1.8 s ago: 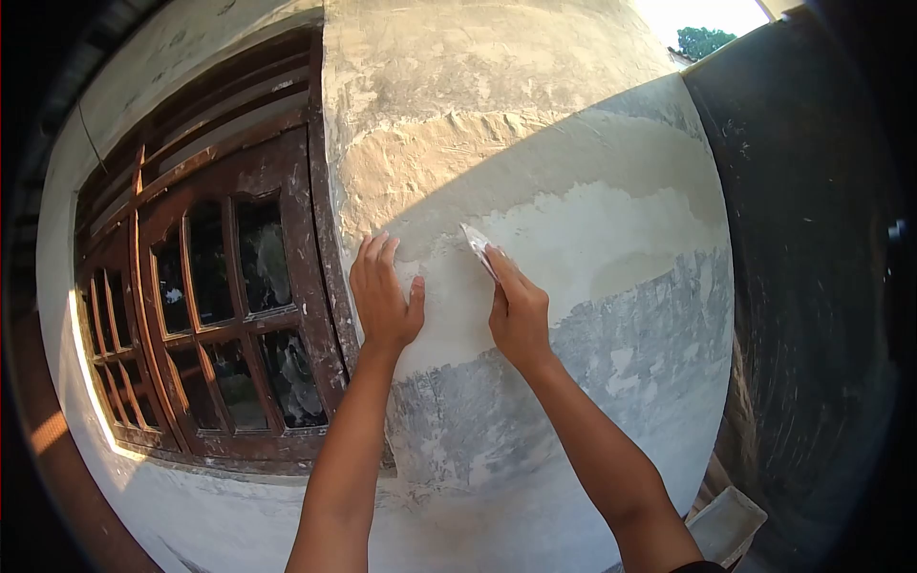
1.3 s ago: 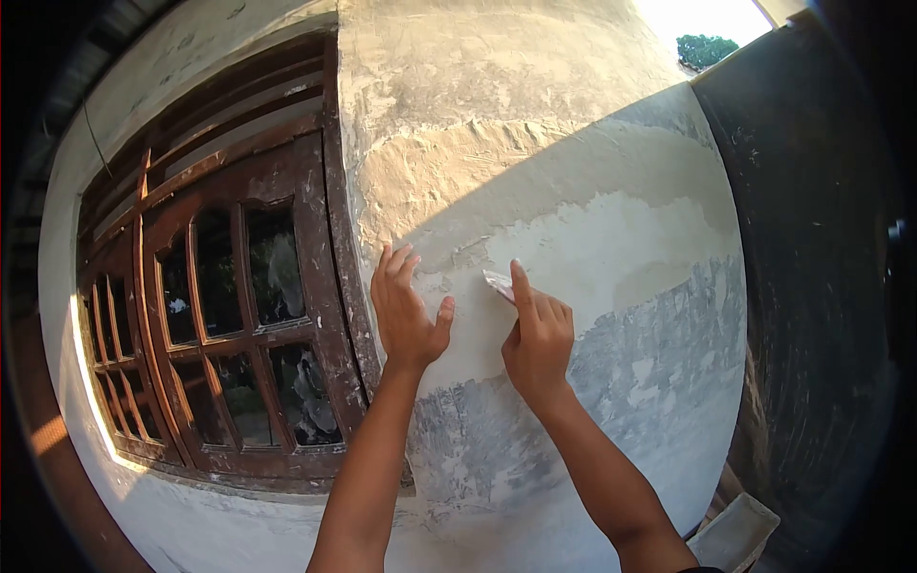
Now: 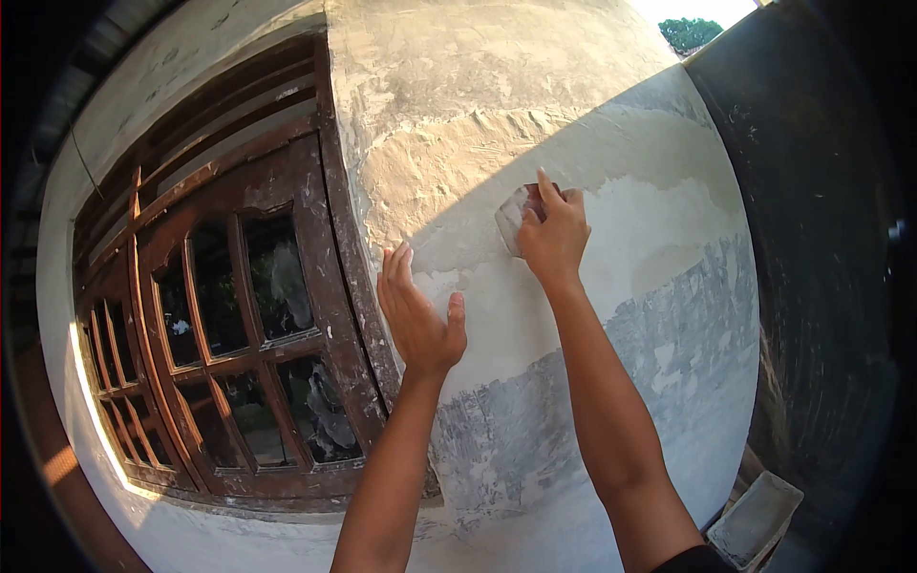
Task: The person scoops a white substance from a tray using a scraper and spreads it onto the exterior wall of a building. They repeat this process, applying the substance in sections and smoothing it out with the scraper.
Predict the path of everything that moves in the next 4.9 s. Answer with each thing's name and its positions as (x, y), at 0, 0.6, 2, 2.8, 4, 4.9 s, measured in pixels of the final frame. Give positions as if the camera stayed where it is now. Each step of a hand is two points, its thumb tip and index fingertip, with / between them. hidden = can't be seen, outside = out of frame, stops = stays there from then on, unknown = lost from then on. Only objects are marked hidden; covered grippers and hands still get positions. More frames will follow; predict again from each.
red plaster-coated scraper: (524, 218) (536, 220) (464, 229) (525, 212) (520, 254) (508, 265)
right hand: (522, 210)/(537, 170) (539, 214)/(546, 177) (481, 219)/(478, 179) (541, 205)/(543, 179) (523, 289)/(501, 251) (514, 296)/(487, 262)

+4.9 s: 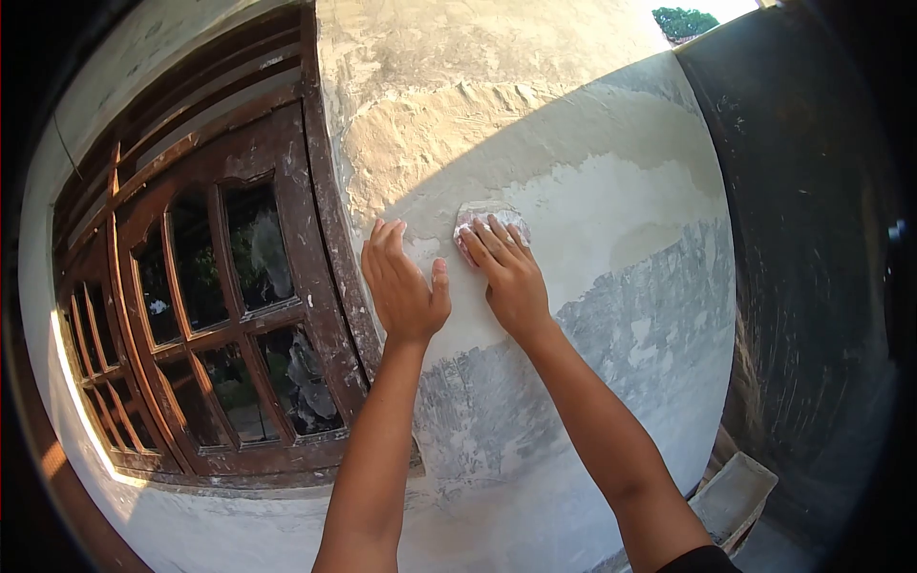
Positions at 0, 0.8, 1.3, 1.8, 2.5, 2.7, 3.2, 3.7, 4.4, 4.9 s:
red plaster-coated scraper: (490, 233) (676, 302) (783, 346) (776, 412) (737, 478) (732, 485) (739, 490) (716, 483) (716, 491) (730, 485)
left hand: (440, 258)/(401, 222) (628, 318)/(626, 285) (748, 372)/(750, 354) (747, 420)/(749, 406) (716, 492)/(713, 480) (707, 507)/(697, 495) (700, 514)/(681, 527) stops
right hand: (495, 264)/(469, 230) (692, 311)/(693, 265) (792, 350)/(794, 321) (783, 418)/(786, 395) (743, 482)/(745, 467) (739, 485)/(739, 473) (745, 489)/(746, 476) (721, 484)/(714, 473) (722, 490)/(714, 481) (736, 484)/(732, 474)

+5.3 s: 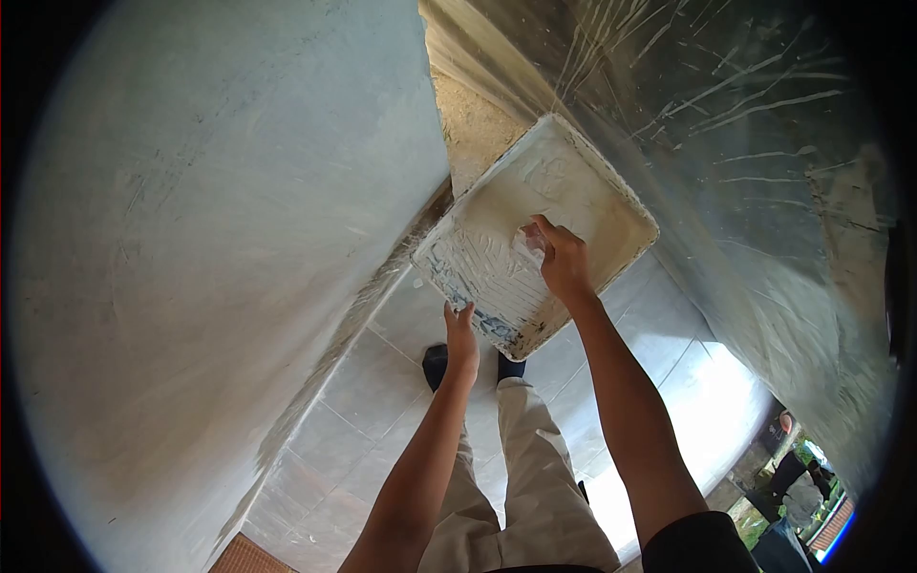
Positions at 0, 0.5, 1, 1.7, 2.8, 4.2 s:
red plaster-coated scraper: (532, 245) (525, 251) (505, 263) outside hidden hidden
left hand: (469, 302)/(450, 296) (469, 304)/(448, 295) (449, 306)/(427, 298) unknown
right hand: (549, 242)/(533, 215) (544, 252)/(537, 220) (519, 268)/(526, 233) unknown

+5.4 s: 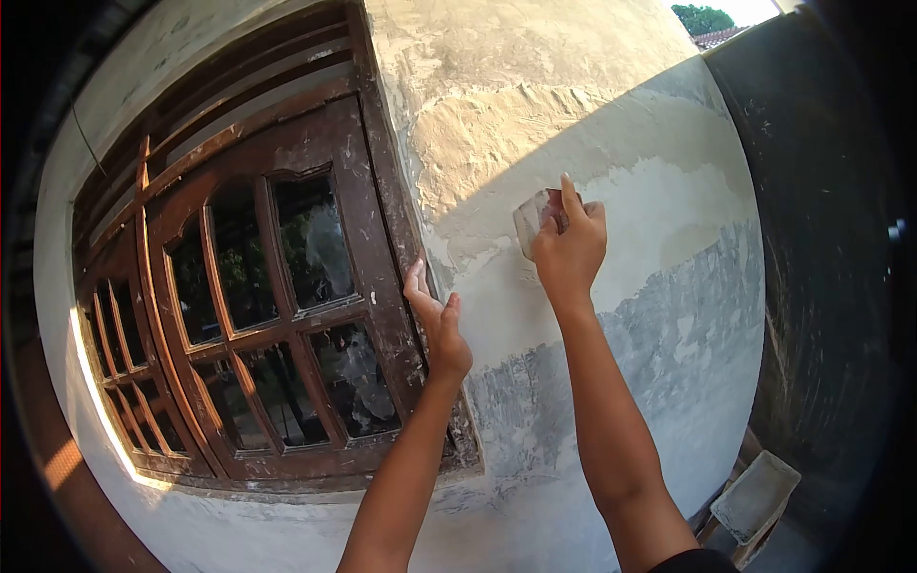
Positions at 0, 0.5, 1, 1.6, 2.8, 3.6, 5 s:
red plaster-coated scraper: (542, 223) (493, 234) (466, 234) (501, 248) (512, 206) (487, 262) (499, 262)
right hand: (539, 220)/(554, 180) (505, 229)/(508, 188) (486, 229)/(473, 187) (517, 242)/(516, 196) (522, 199)/(530, 159) (481, 298)/(465, 262) (501, 297)/(478, 263)

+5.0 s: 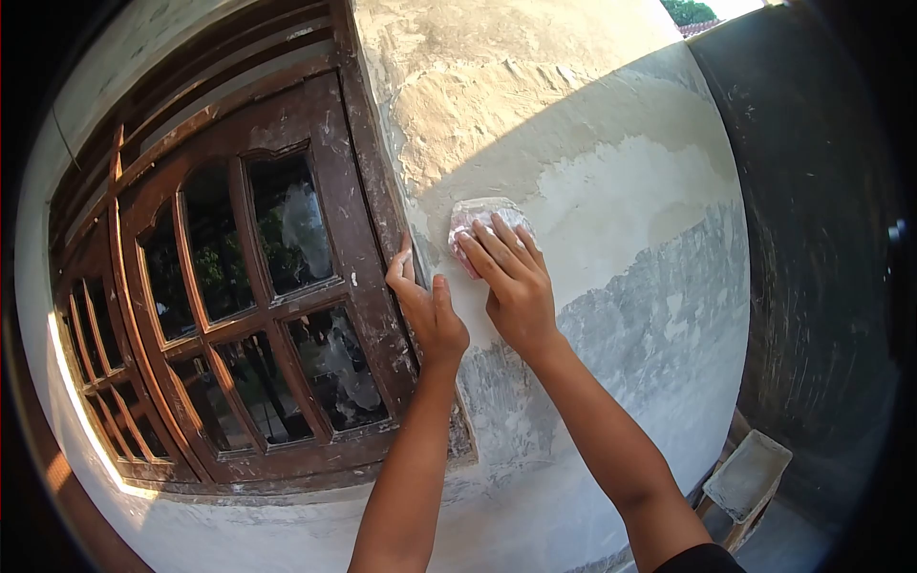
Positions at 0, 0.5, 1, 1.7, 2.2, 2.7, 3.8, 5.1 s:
red plaster-coated scraper: (489, 235) (481, 231) (617, 293) (780, 318) (790, 372) (762, 415) (748, 477) (742, 466)
left hand: (435, 276)/(409, 246) (436, 277)/(411, 248) (482, 279)/(445, 247) (751, 334)/(749, 315) (764, 382)/(764, 369) (742, 418)/(741, 408) (715, 498)/(694, 507) (718, 494)/(707, 503)
right hand: (491, 273)/(466, 235) (489, 267)/(464, 235) (627, 306)/(635, 267) (787, 323)/(792, 294) (795, 376)/(800, 354) (766, 419)/(769, 402) (754, 477)/(749, 468) (747, 464)/(740, 458)

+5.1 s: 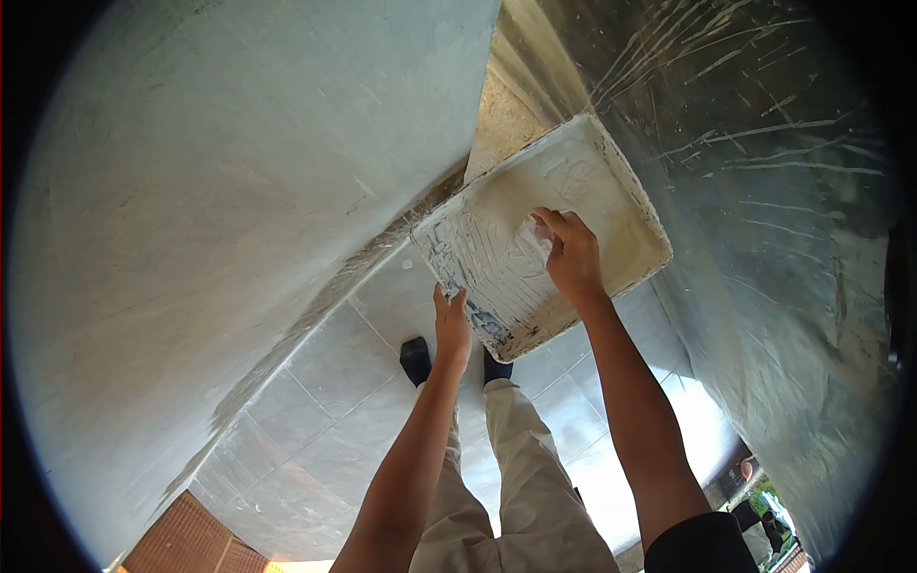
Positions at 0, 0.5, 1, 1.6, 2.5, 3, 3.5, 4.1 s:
red plaster-coated scraper: (539, 239) (535, 237) (512, 273) (516, 230) (513, 236) (615, 19) hidden hidden
left hand: (462, 290)/(443, 283) (466, 298)/(449, 288) (445, 294)/(451, 285) (443, 293)/(446, 286) (431, 298)/(413, 278) unknown
right hand: (557, 239)/(536, 212) (552, 236)/(535, 210) (543, 267)/(521, 241) (538, 225)/(516, 201) (532, 239)/(535, 198) (687, 81)/outside unknown

